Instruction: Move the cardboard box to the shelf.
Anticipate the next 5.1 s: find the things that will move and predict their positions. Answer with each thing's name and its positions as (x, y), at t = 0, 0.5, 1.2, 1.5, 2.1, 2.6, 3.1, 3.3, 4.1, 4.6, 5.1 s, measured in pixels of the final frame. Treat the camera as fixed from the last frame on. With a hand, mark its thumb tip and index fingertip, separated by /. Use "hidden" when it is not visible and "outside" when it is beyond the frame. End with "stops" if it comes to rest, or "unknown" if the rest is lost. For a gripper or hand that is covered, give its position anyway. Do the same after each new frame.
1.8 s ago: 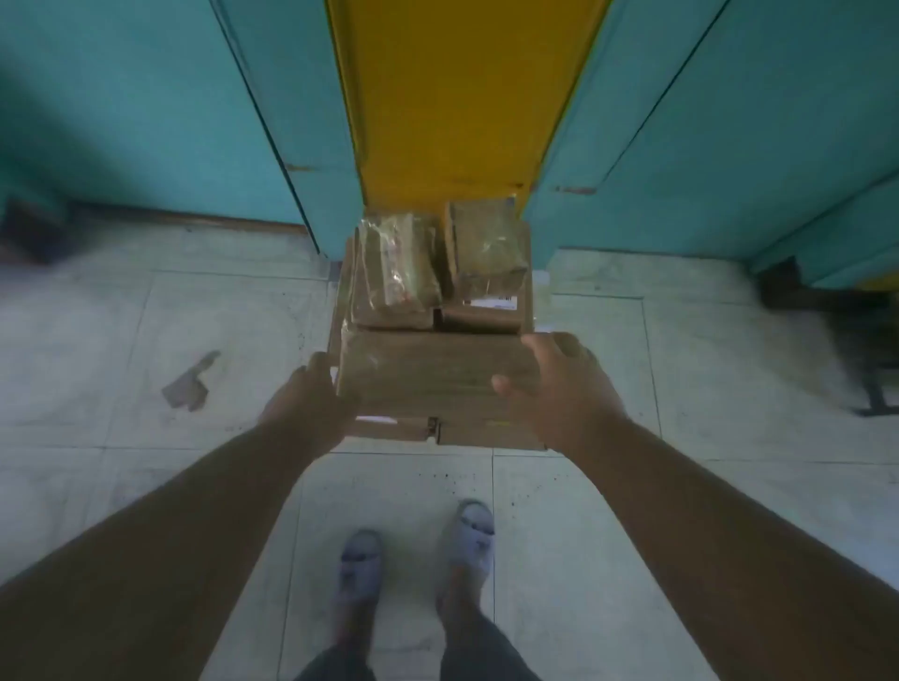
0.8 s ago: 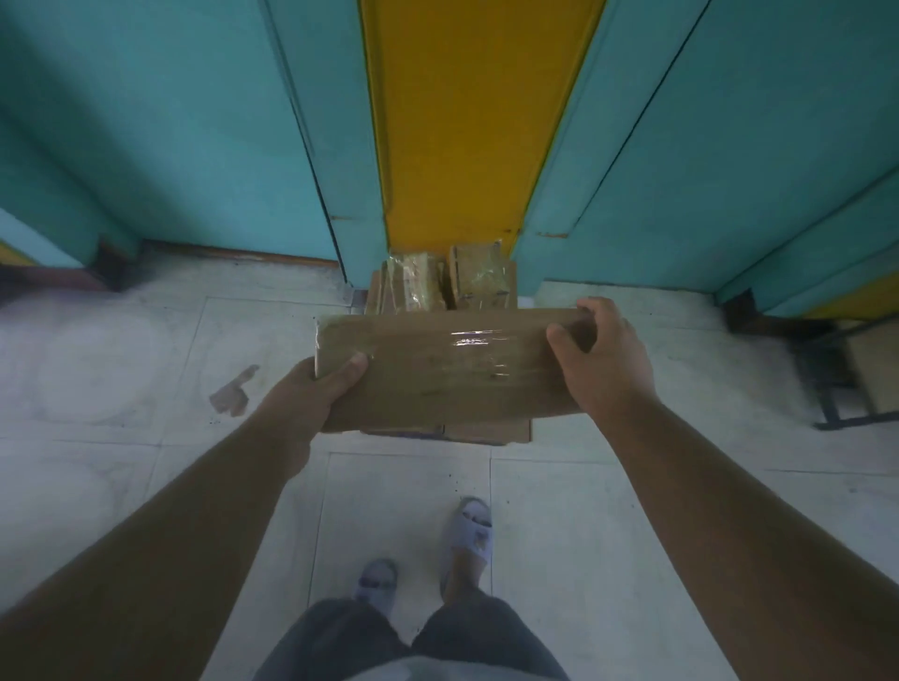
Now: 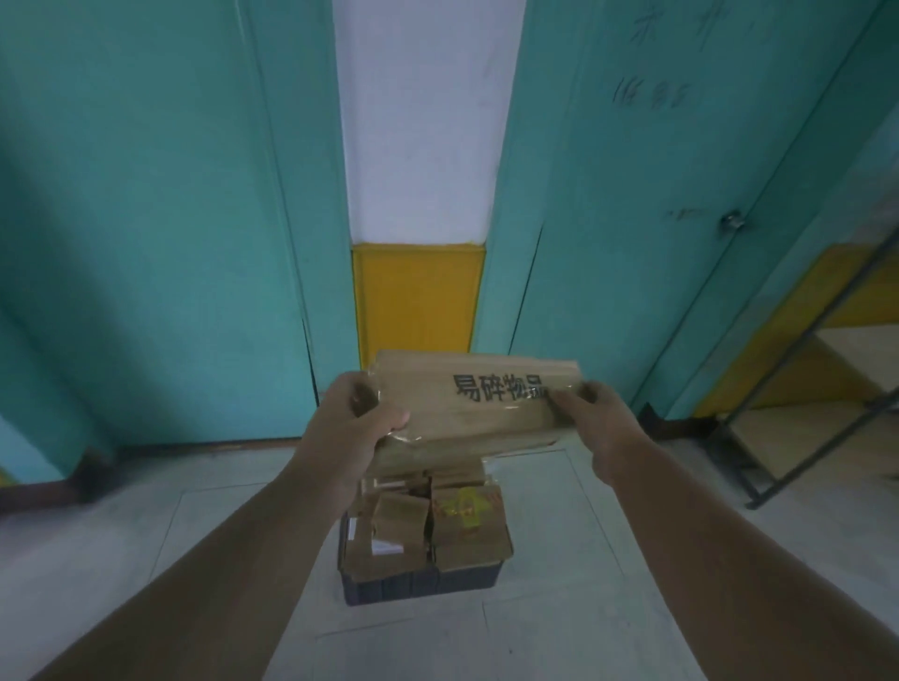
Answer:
long taped cardboard box: (471, 400) (493, 385) (517, 351) (585, 367) (781, 300) outside outside outside outside outside outside
left hand: (410, 415)/(394, 397) (463, 457)/(429, 372) (449, 418)/(420, 337) (490, 384)/(484, 298) (807, 327)/(724, 269) outside outside outside outside outside outside
right hand: (547, 386)/(566, 387) (571, 352)/(577, 357) (640, 334)/(647, 340) (710, 360)/(708, 351) (878, 366)/(864, 369) outside outside outside outside outside outside

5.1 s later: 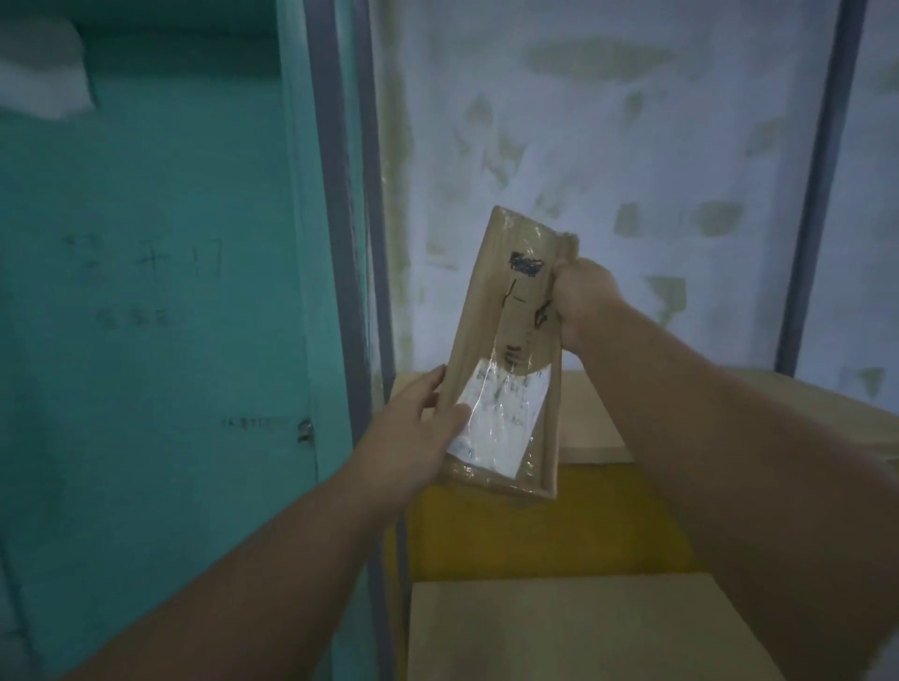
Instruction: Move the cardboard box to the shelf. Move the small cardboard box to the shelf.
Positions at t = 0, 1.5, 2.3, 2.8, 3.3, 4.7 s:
long taped cardboard box: (508, 358) (429, 397) (422, 387) hidden hidden hidden
left hand: (468, 399)/(460, 362) (433, 392)/(420, 366) (375, 440)/(365, 422) outside outside outside
right hand: (564, 270)/(544, 277) (462, 405)/(459, 352) (414, 405)/(427, 330) outside outside outside

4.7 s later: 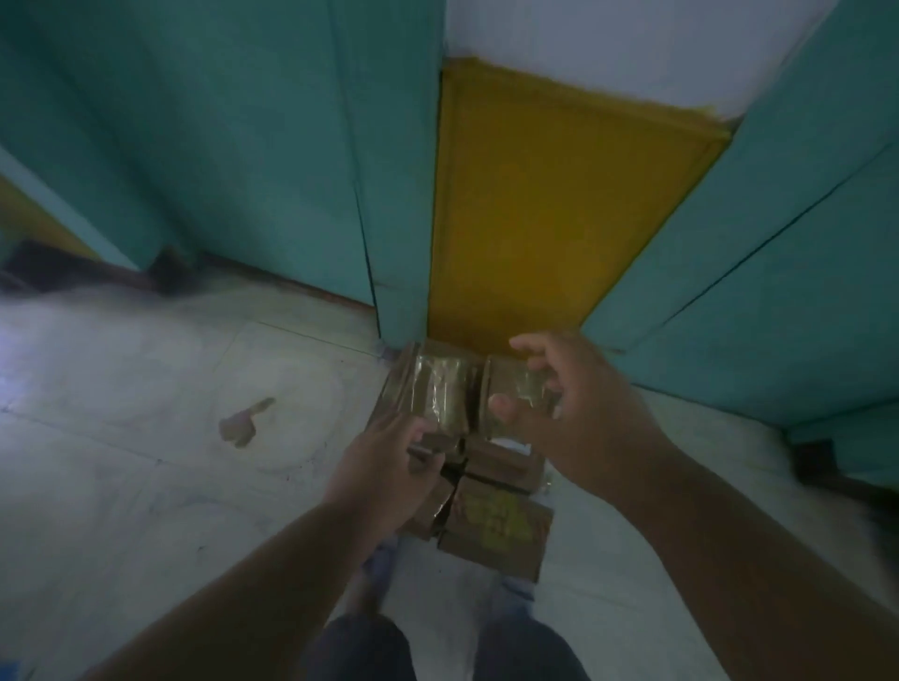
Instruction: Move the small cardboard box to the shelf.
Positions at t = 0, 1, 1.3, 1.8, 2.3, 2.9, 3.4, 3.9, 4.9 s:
small taped box marked 1-6: (440, 393) (438, 328) (571, 297) hidden hidden hidden hidden hidden hidden
left hand: (440, 450)/(430, 422) (441, 393)/(423, 328) (473, 276)/(529, 329) outside unknown
right hand: (492, 393)/(509, 336) (506, 296)/(480, 285) (710, 216)/(676, 169) unknown

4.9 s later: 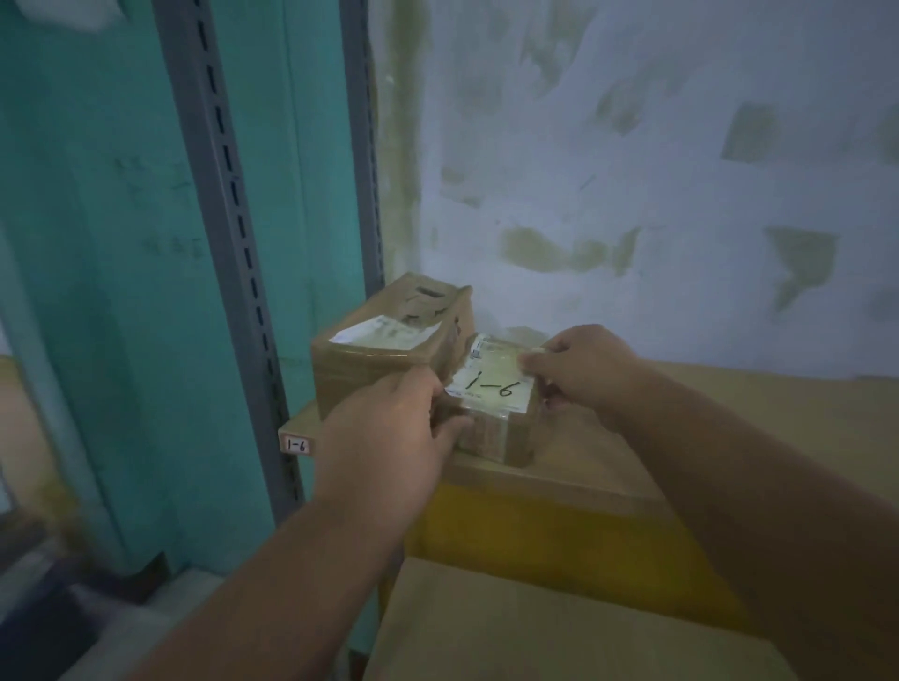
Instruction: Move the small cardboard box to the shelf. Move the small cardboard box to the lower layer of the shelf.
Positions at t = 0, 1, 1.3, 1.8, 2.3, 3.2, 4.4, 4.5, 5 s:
small taped box marked 1-6: (494, 396) (100, 571) hidden hidden hidden hidden hidden hidden hidden
left hand: (479, 413)/(445, 396) outside outside outside outside outside outside outside outside
right hand: (518, 361)/(535, 373) outside outside outside outside outside outside outside outside

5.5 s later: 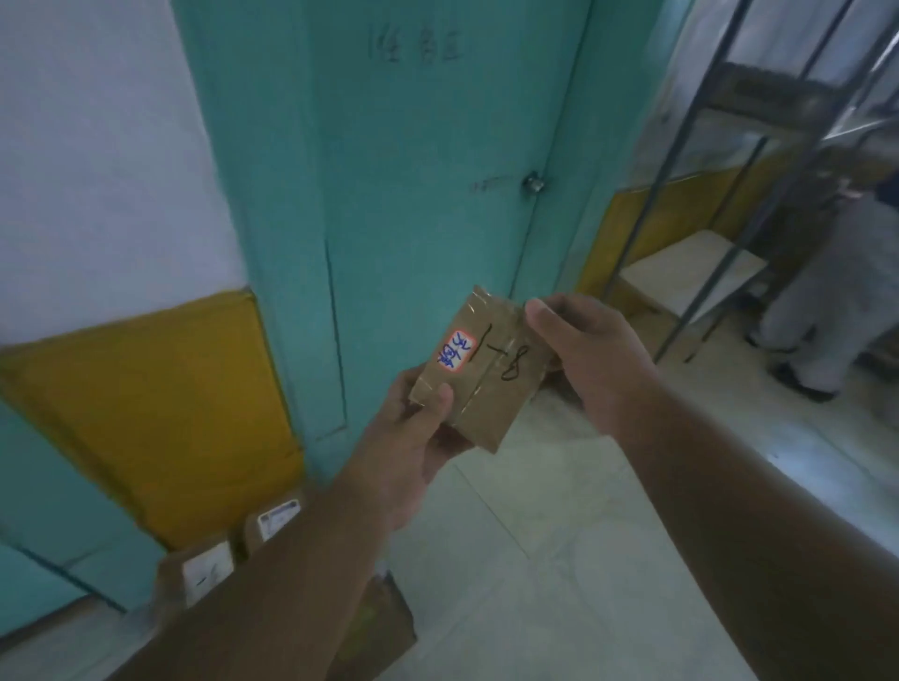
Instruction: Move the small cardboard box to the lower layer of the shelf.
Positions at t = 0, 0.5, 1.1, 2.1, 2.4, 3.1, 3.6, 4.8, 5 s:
small cardboard box marked 1-8: (485, 369) (854, 422) outside (796, 309) (780, 316) (718, 357) (672, 376) (710, 353) (710, 353)
left hand: (450, 393)/(453, 371) (807, 416)/(795, 410) (884, 369)/(874, 369) (794, 322)/(776, 331) (782, 330)/(764, 342) (713, 373)/(705, 379) (666, 385)/(668, 386) (717, 393)/(706, 394) (783, 393)/(768, 394)
right hand: (518, 301)/(515, 319) (898, 386)/(874, 398) outside (775, 296)/(779, 306) (752, 308)/(758, 316) (701, 350)/(696, 358) (655, 368)/(654, 371) (707, 371)/(692, 365) (770, 361)/(748, 355)

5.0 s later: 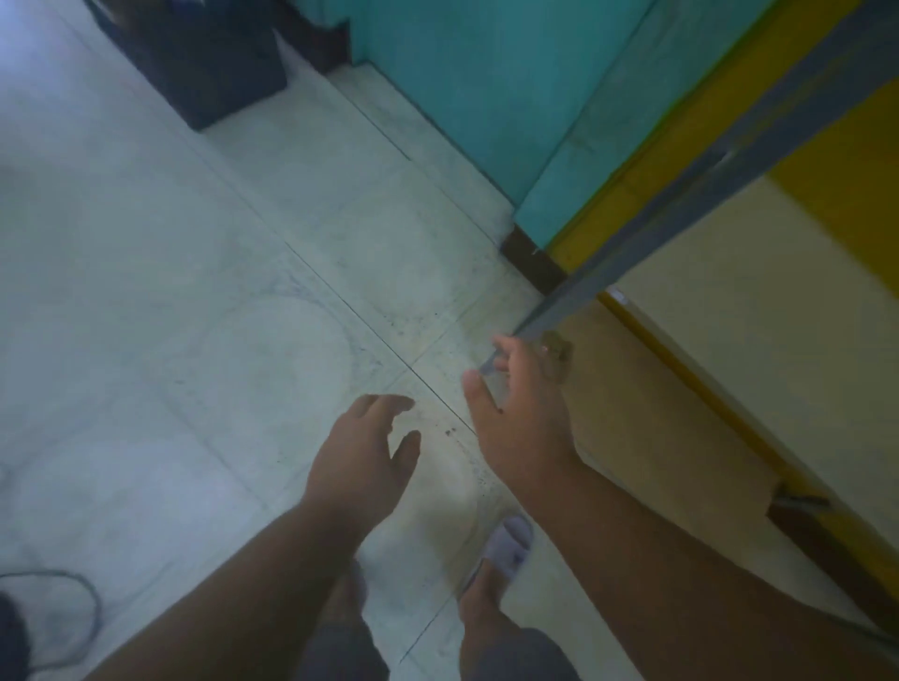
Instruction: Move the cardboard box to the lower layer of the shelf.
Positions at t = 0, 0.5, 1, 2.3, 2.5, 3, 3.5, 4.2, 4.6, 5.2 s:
left hand: (413, 433)/(410, 401) outside outside outside outside outside outside outside outside outside
right hand: (469, 367)/(490, 330) outside unknown

